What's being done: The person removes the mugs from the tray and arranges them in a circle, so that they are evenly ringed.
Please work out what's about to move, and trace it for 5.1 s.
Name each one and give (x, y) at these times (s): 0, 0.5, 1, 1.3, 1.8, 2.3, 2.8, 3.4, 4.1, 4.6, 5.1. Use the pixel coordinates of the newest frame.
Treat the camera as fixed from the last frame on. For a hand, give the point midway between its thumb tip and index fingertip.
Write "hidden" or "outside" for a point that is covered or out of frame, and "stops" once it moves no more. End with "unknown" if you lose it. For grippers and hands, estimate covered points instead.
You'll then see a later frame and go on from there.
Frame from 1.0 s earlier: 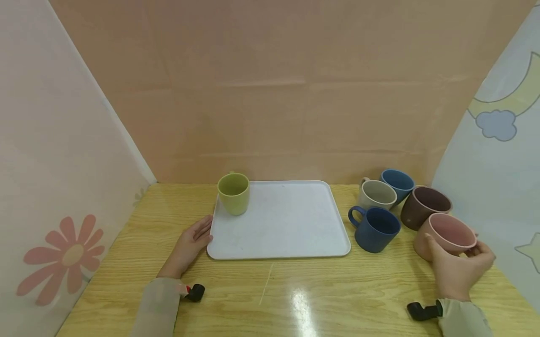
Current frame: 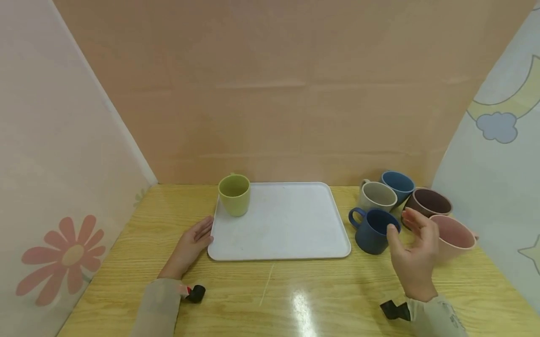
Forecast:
lime green mug: (235, 196) (235, 196) (235, 196) (235, 196) (235, 195) (236, 196) (238, 199) (251, 209) (257, 217) (279, 215) (320, 228)
right hand: (407, 219) (325, 209) (270, 204) (254, 201) (242, 189) (241, 190) (243, 194) (256, 201) (264, 209) (289, 210) (333, 222)

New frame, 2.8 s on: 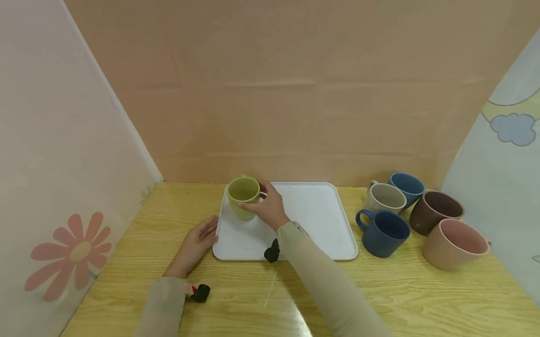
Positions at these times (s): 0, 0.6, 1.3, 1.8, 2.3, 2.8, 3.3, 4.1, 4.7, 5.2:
lime green mug: (244, 198) (256, 208) (263, 217) (285, 215) (326, 230) (374, 249) (411, 287) (431, 281) (426, 263) (427, 257)
right hand: (249, 193) (262, 201) (269, 209) (295, 211) (340, 224) (396, 245) (436, 289) (457, 284) (452, 268) (453, 262)

